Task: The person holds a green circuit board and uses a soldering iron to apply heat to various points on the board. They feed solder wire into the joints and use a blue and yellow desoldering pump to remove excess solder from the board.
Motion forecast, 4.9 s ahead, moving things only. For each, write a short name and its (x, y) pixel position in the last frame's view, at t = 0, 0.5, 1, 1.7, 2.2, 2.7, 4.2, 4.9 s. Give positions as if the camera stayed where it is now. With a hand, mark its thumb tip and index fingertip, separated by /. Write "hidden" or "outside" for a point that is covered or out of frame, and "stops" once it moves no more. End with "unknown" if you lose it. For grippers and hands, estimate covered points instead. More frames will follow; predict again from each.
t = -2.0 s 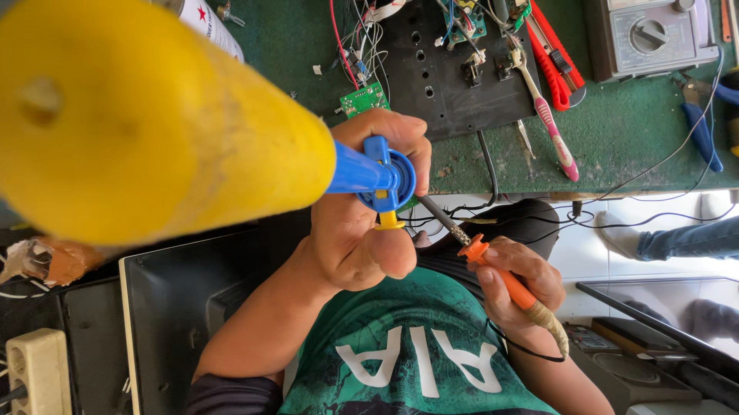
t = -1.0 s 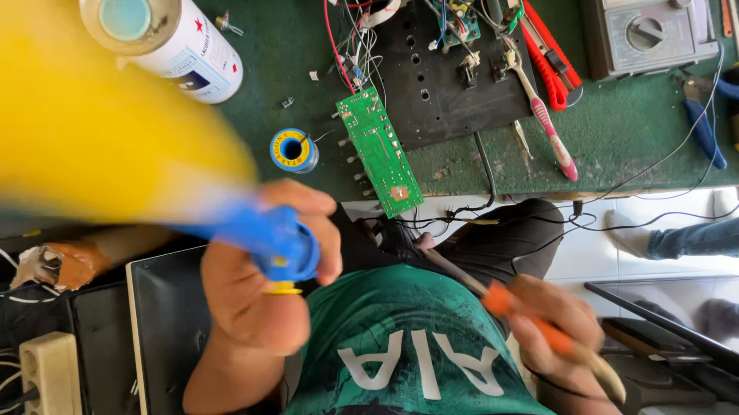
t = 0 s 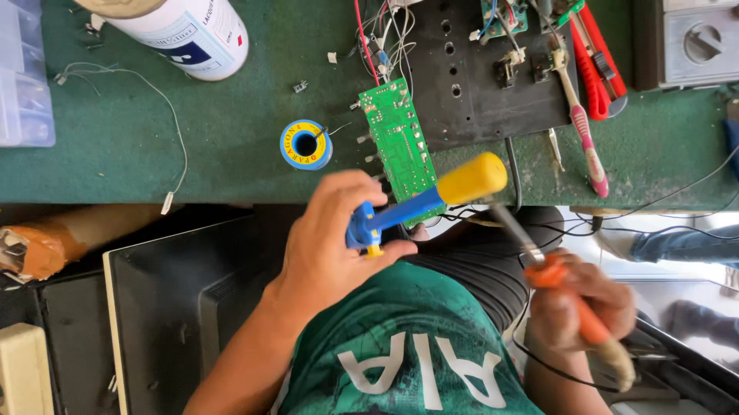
blue and yellow desoldering pump: (365, 227) (364, 209) (363, 211) (363, 211) (347, 217) (425, 207) (427, 304) (325, 229)
orange-handled soldering iron: (547, 273) (499, 264) (500, 265) (503, 267) (503, 267) (505, 268) (661, 319) (634, 294)
left hand: (415, 249)/(379, 198) (414, 226)/(376, 178) (413, 226)/(377, 180) (413, 227)/(376, 181) (396, 288)/(367, 179) (415, 331)/(444, 140) (445, 368)/(411, 290) (373, 248)/(334, 209)
right hand: (568, 300)/(571, 284) (514, 286)/(521, 275) (517, 286)/(519, 273) (517, 289)/(520, 277) (515, 290)/(523, 277) (512, 288)/(520, 282) (738, 408)/(700, 350) (663, 327)/(666, 315)

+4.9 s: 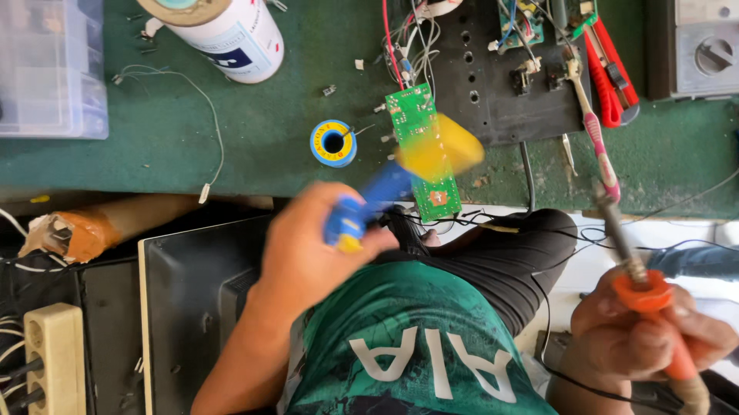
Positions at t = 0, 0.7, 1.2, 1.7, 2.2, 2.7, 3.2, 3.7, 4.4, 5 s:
blue and yellow desoldering pump: (348, 222) (328, 221) (357, 230) (364, 230) (365, 231) (302, 174) (289, 206) (335, 210) (406, 221) (402, 224)
orange-handled soldering iron: (643, 292) (517, 268) (497, 269) stops
blue and yellow solder wire spool: (334, 143) (378, 215) (395, 210) (399, 210) (400, 209) (332, 151) (336, 144) stops
left hand: (392, 241)/(357, 204) (386, 236)/(333, 185) (396, 235)/(370, 203) (400, 235)/(375, 205) (403, 237)/(375, 204) (345, 173)/(299, 145) (291, 245)/(302, 163) (322, 307)/(355, 166) (429, 322)/(416, 167) (425, 324)/(418, 173)
right hand: (670, 323)/(675, 313) (530, 295)/(545, 284) (506, 290)/(516, 280) stops

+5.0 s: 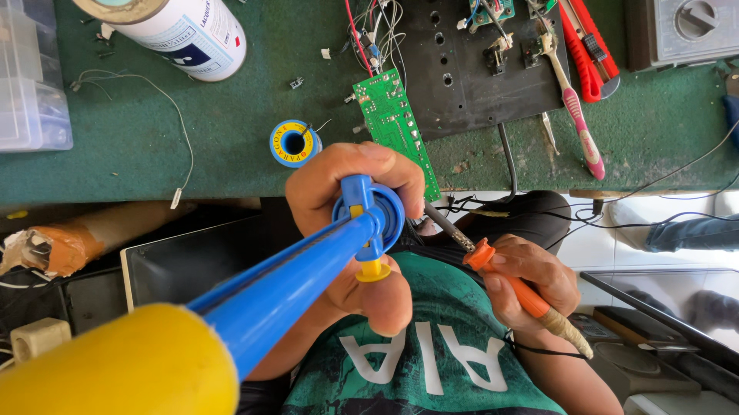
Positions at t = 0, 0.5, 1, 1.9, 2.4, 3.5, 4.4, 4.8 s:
blue and yellow desoldering pump: (367, 219) (372, 215) (369, 219) (392, 264) (463, 288) (256, 77) stops
orange-handled soldering iron: (480, 255) (481, 252) (454, 250) (631, 239) (523, 230) (542, 196) (480, 171) (488, 169)
blue and yellow solder wire spool: (294, 143) (294, 143) (294, 143) (294, 143) (294, 143) (302, 143) (276, 118) (276, 118)
left hand: (392, 323)/(384, 163) (399, 321)/(393, 157) (407, 321)/(409, 174) (425, 312)/(387, 260) (493, 359)/(451, 275) (320, 165)/(299, 112) (387, 198)/(394, 177) (404, 194)/(440, 163)
right hand: (494, 277)/(500, 264) (493, 271)/(499, 260) (466, 272)/(472, 259) (696, 299)/(667, 259) (580, 293)/(558, 236) (491, 247)/(529, 217) (415, 206)/(457, 191) (420, 207)/(470, 195)

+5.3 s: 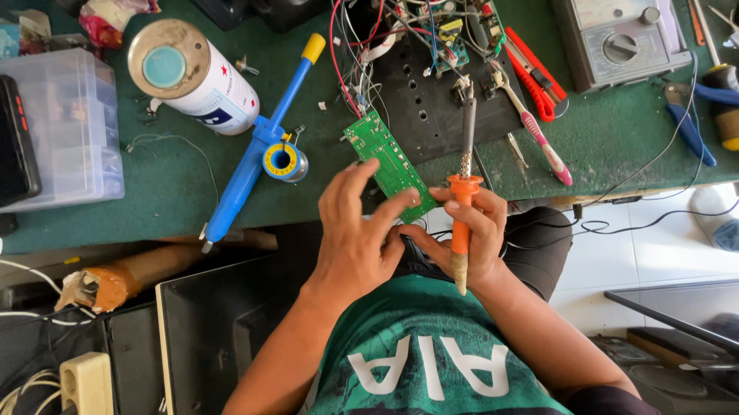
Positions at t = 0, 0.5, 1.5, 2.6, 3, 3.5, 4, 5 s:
orange-handled soldering iron: (464, 187) (471, 185) (443, 151) (501, 145) (528, 145) (542, 167) (532, 187) (512, 194)
long green circuit board: (390, 165) (394, 168) (391, 146) (398, 141) (400, 149) stops
left hand: (391, 224)/(415, 189) (407, 217)/(413, 195) (361, 194)/(344, 155) (411, 197)/(402, 162) (420, 194)/(404, 162) (426, 201)/(409, 180) (423, 197)/(406, 182) (421, 197)/(419, 172)
right hand: (410, 226)/(450, 209) (414, 234)/(463, 211) (389, 195)/(429, 176) (453, 181)/(495, 167) (496, 199)/(522, 172) (547, 207)/(547, 191) (535, 221)/(537, 208) (527, 224)/(521, 208)

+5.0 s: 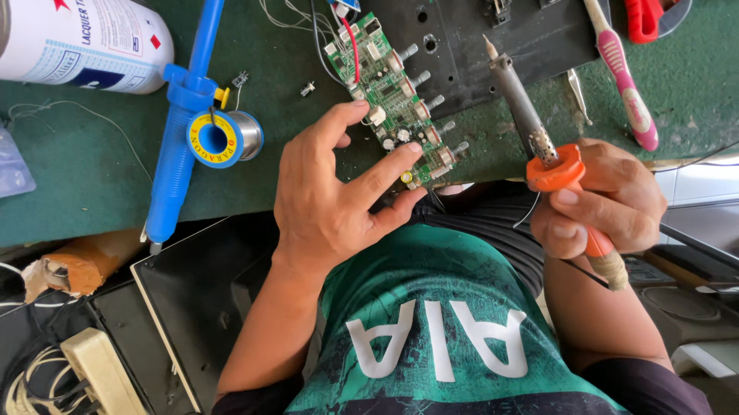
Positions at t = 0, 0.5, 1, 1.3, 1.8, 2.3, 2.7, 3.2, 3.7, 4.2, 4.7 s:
orange-handled soldering iron: (555, 171) (521, 150) (449, 96) (450, 94) (471, 111) (560, 191) (566, 226) (507, 221) (507, 230) (524, 248) (523, 238)
long green circuit board: (390, 101) (388, 117) (375, 121) (375, 118) (371, 128) (383, 205) (396, 211) (394, 174) (398, 169) (399, 176) (403, 172)
left hand: (418, 180)/(414, 147) (423, 190)/(360, 137) (418, 191)/(357, 125) (417, 195)/(355, 124) (409, 210)/(371, 149) (376, 263)/(352, 192) (374, 287)/(362, 168) (362, 256)/(380, 160) (355, 253)/(376, 163) (361, 264)/(385, 164) (384, 263)/(376, 161)
right hand: (573, 222)/(566, 193) (479, 200)/(515, 183) (413, 149)/(433, 136) (409, 143)/(431, 134) (421, 155)/(460, 159) (450, 249)/(557, 263) (452, 283)/(565, 308) (427, 275)/(507, 287) (420, 273)/(508, 299) (426, 291)/(516, 322) (432, 281)/(517, 306)

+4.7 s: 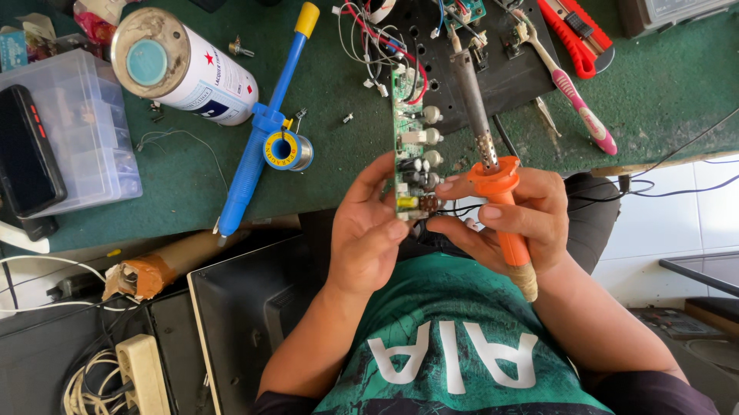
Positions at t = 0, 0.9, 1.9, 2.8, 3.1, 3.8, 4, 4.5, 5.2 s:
orange-handled soldering iron: (494, 179) (507, 178) (493, 167) (460, 189) (460, 189) (465, 196) (513, 181) (472, 154) (487, 176)
blue and yellow solder wire spool: (286, 151) (286, 151) (357, 218) (392, 247) (400, 246) (387, 249) (359, 225) (346, 197) (389, 204)
long green circuit board: (412, 144) (399, 138) (386, 135) (386, 135) (386, 135) (386, 135) (386, 135) (386, 128) (393, 115)
left hand: (401, 226)/(395, 158) (427, 197)/(387, 155) (348, 223)/(350, 179) (405, 258)/(387, 225) (404, 261)/(386, 229) (369, 269)/(383, 198) (386, 221)/(363, 189) (376, 195)/(341, 158) (415, 207)/(395, 165)
right hand: (436, 230)/(489, 215) (461, 232)/(499, 205) (449, 226)/(497, 202) (431, 244)/(459, 221) (422, 247)/(464, 215) (434, 250)/(475, 228) (475, 220)/(525, 217) (429, 190)/(457, 178) (454, 210)/(478, 206)

